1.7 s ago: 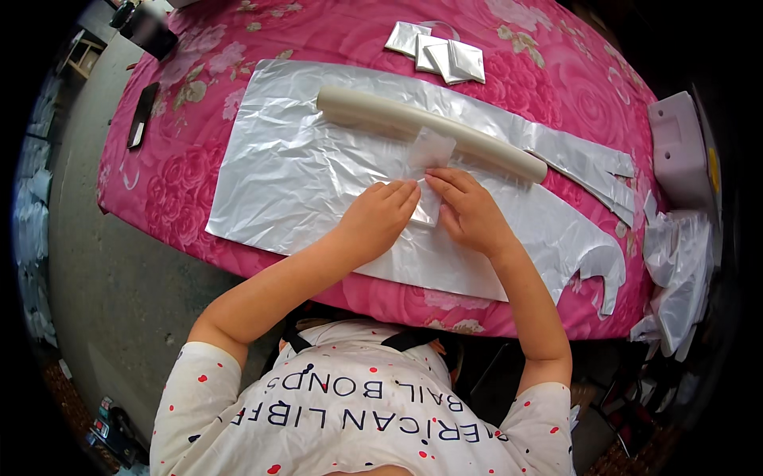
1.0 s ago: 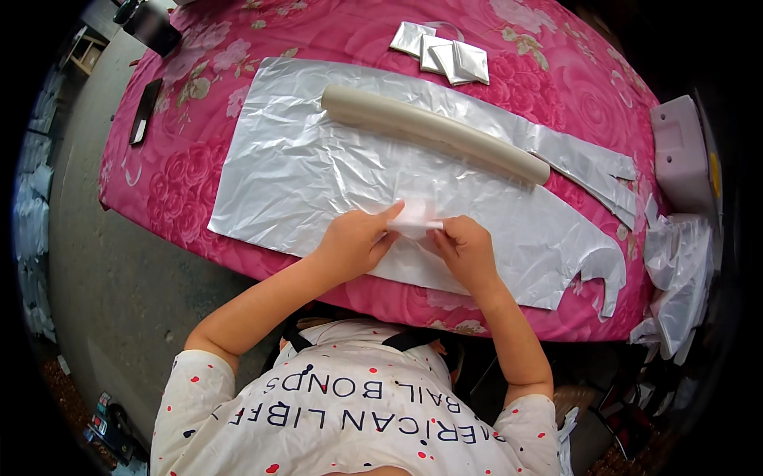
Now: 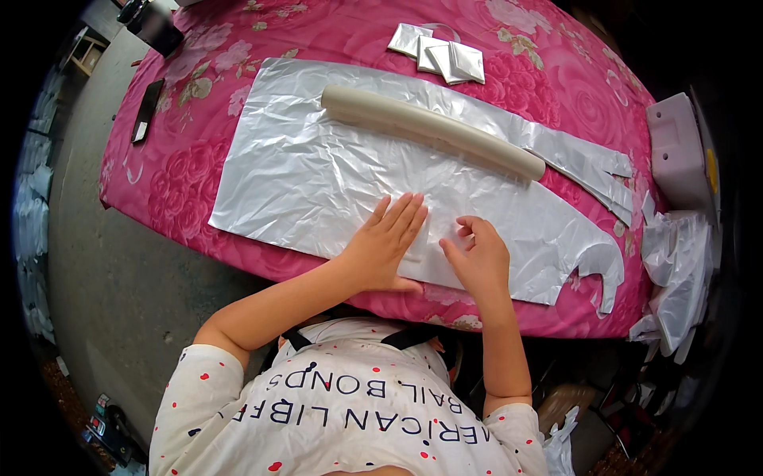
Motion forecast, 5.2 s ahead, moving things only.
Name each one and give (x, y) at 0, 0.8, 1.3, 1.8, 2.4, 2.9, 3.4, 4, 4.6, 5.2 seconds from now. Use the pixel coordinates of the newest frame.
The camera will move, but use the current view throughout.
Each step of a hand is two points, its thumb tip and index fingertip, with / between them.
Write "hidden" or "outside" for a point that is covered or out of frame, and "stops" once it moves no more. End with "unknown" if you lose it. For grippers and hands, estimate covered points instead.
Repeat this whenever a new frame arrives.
off-white plastic tube: (436, 126) (436, 126) (426, 127) (450, 193) (489, 233) (502, 237) (486, 235) stops
translucent plastic bag: (415, 238) (467, 62) stops
translucent plastic bag: (379, 173) (379, 173) (379, 173) (379, 173) (421, 180) (423, 190) (392, 171) (400, 172) (410, 168) (387, 159)
left hand: (418, 283)/(419, 208) (346, 250)/(340, 197) (346, 261)/(352, 225) (452, 254)/(461, 201) (477, 290)/(496, 252) (420, 216)/(414, 222) (276, 157)/(281, 146) (469, 228)/(479, 193) stops
right hand: (445, 245)/(459, 224) (488, 87)/(487, 74) (477, 141)/(482, 114) (478, 257)/(493, 222) (605, 267)/(608, 268) (465, 307)/(493, 285) (455, 320)/(470, 316) (461, 306)/(468, 310) (601, 165)/(595, 148) (291, 189)/(291, 154)

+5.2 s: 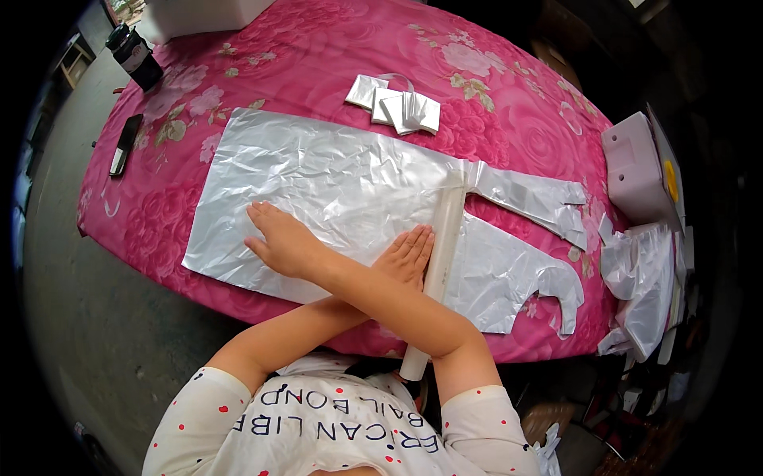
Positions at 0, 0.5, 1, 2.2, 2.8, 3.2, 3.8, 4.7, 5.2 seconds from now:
off-white plastic tube: (439, 271) (437, 267) (336, 231) (293, 219) (327, 263) (321, 303) (320, 308) (360, 272) (360, 273)
translucent plastic bag: (340, 208) (342, 209) (345, 221) (322, 183) (341, 245) (345, 276) (346, 281) (383, 240) (383, 236)
left hand: (420, 269)/(429, 235) (419, 166)/(432, 182) (266, 173)/(280, 166) (269, 339)/(294, 320) (295, 321)/(307, 319) (274, 354)/(299, 357) (275, 367)/(298, 357) (339, 291)/(356, 254) (344, 356)/(367, 313)
right hand: (254, 237)/(254, 204) (439, 293)/(449, 262) (268, 348)/(250, 317) (270, 169)/(285, 160) (335, 207)/(347, 202) (399, 190)/(395, 200) (399, 206)/(404, 215) (417, 161)/(418, 169) (418, 151)/(420, 140)

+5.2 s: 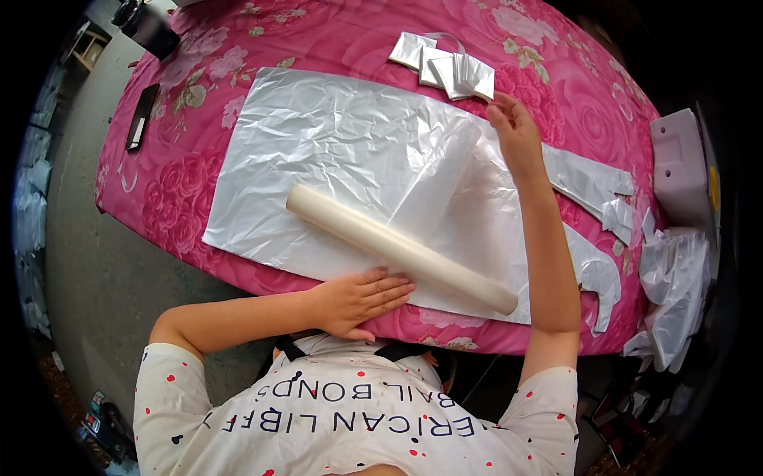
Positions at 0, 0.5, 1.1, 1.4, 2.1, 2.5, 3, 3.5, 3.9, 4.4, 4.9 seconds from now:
off-white plastic tube: (401, 250) (527, 218) (429, 195) (445, 155) stops
translucent plastic bag: (426, 208) (412, 222) (408, 233) (408, 237) (400, 265) (415, 211) (416, 212) (405, 257) (412, 236) (410, 218) (416, 222)
left hand: (378, 340)/(405, 295) (379, 339)/(409, 298) (393, 331)/(420, 306) (371, 332)/(399, 318) (373, 291)/(399, 262) (391, 258)/(398, 213) (389, 256)/(406, 228) (382, 277)/(398, 258) (382, 254)/(388, 215) (395, 233)/(379, 176) (430, 258)/(411, 188)
right hand: (474, 120)/(475, 108) (520, 230)/(528, 198) (438, 210)/(426, 183) (447, 191)/(435, 163) (420, 278)/(406, 261) (425, 239)/(426, 240) (430, 240)/(424, 211) (424, 269)/(414, 255) (428, 247)/(426, 241) (425, 220)/(428, 235) (423, 239)/(433, 242)

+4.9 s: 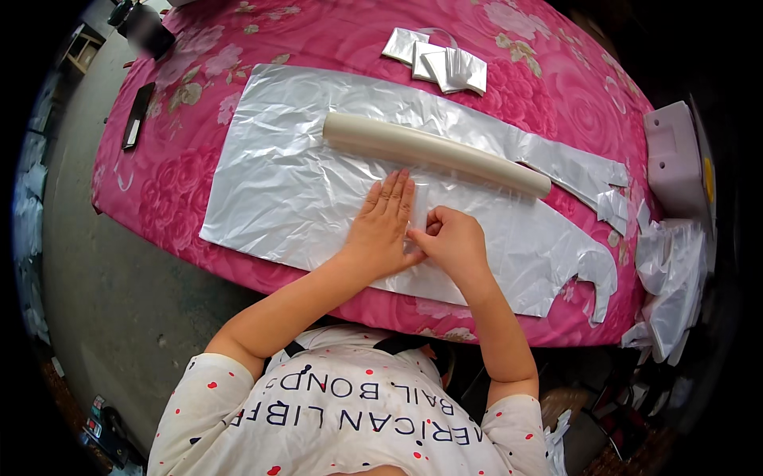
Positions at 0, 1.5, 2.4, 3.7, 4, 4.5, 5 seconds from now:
off-white plastic tube: (440, 151) (440, 151) (440, 151) (472, 232) (473, 235) (466, 236) (480, 244)
translucent plastic bag: (412, 214) (324, 328) (480, 71) stops
translucent plastic bag: (364, 178) (364, 178) (364, 178) (421, 194) (458, 215) (383, 185) (400, 194)
left hand: (426, 250)/(407, 180) (329, 321)/(334, 316) (327, 287)/(331, 258) (481, 276)/(492, 217) (461, 254)/(459, 247) (275, 179)/(280, 169) (450, 253)/(464, 219)
right hand: (419, 231)/(430, 234) (321, 327)/(328, 299) (494, 99)/(506, 90) (593, 272)/(600, 273) (440, 309)/(454, 285) (437, 328)/(449, 324) (443, 332)/(451, 332)

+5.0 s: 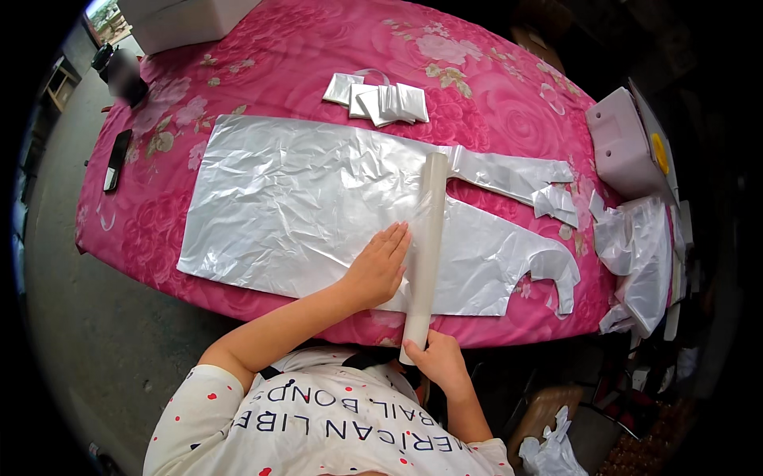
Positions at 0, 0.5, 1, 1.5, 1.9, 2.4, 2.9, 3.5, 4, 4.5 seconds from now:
off-white plastic tube: (427, 257) (422, 254) (422, 254) (422, 254) (423, 251) (392, 245) (264, 228) (232, 205) (305, 202) (330, 257)
translucent plastic bag: (334, 212) (341, 209) (339, 209) (328, 205) (331, 202) (355, 221) (275, 213) (246, 185) (322, 171) (343, 239)
right hand: (404, 342)/(414, 343) (444, 166)/(434, 179) (584, 155)/(577, 136) (239, 232)/(244, 195) (404, 286)/(416, 247) (359, 289)/(353, 251) (274, 247)/(256, 218) (214, 181)/(237, 158) (285, 171)/(294, 157) (348, 194)/(354, 189)

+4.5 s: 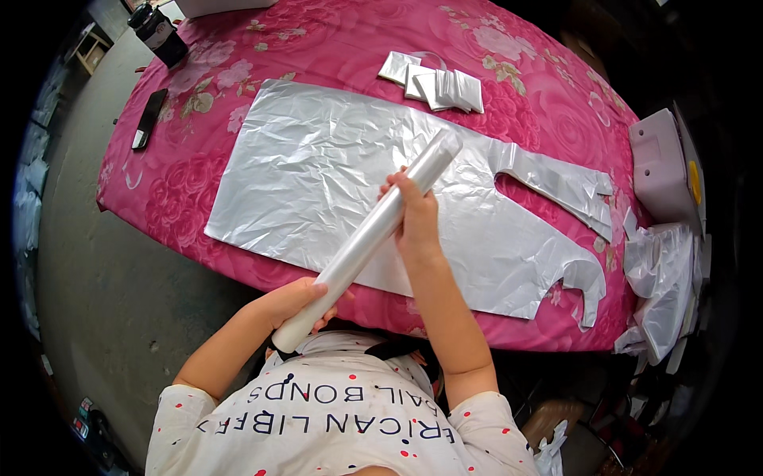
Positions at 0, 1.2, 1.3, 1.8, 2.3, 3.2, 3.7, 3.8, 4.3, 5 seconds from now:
off-white plastic tube: (370, 238) (291, 330) (300, 331) (394, 244) (403, 235) (411, 217) (425, 159) stops
translucent plastic bag: (384, 220) (451, 213) (447, 211) (420, 215) (415, 210) (405, 239) (402, 248) (396, 255) (398, 258) (416, 208)
left hand: (332, 289)/(346, 297) (243, 369)/(257, 353) (240, 368)/(254, 351) (378, 291)/(405, 259) (382, 332)/(407, 290) (380, 335)/(410, 307) (363, 330)/(388, 320) (361, 326)/(384, 317) (372, 277)/(393, 250) (396, 268)/(407, 229)
right hand: (399, 175)/(402, 171) (515, 152)/(511, 154) (513, 150)/(509, 152) (455, 140)/(455, 143) (444, 182)/(452, 158) (439, 237)/(435, 207) (427, 266)/(406, 248) (421, 277)/(399, 259) (417, 269)/(407, 254) (427, 228)/(443, 205)

